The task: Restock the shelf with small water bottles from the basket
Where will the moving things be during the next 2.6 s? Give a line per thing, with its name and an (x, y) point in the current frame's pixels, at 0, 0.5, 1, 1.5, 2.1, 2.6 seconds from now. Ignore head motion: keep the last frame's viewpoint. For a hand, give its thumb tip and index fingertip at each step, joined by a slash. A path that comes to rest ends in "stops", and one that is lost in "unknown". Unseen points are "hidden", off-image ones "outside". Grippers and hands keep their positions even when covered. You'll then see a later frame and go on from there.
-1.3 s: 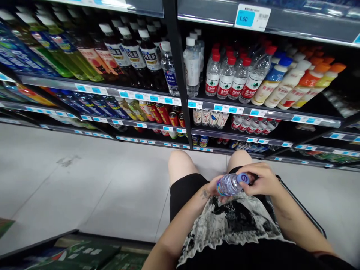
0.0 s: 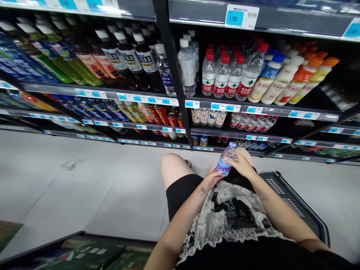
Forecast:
small Ganten water bottle with blue cap and label: (226, 160) (227, 161) outside outside outside outside
left hand: (223, 172)/(224, 161) (218, 167)/(222, 161) (208, 160)/(218, 159) (207, 160)/(214, 158) (206, 160)/(213, 157) (209, 159)/(216, 157)

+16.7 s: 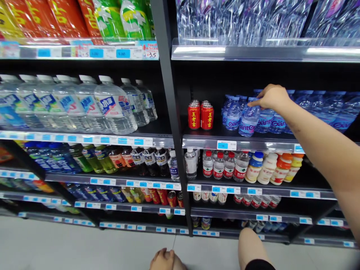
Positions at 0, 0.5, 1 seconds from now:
right hand: (247, 106)/(257, 103) (247, 106)/(258, 103) (243, 101)/(256, 93)

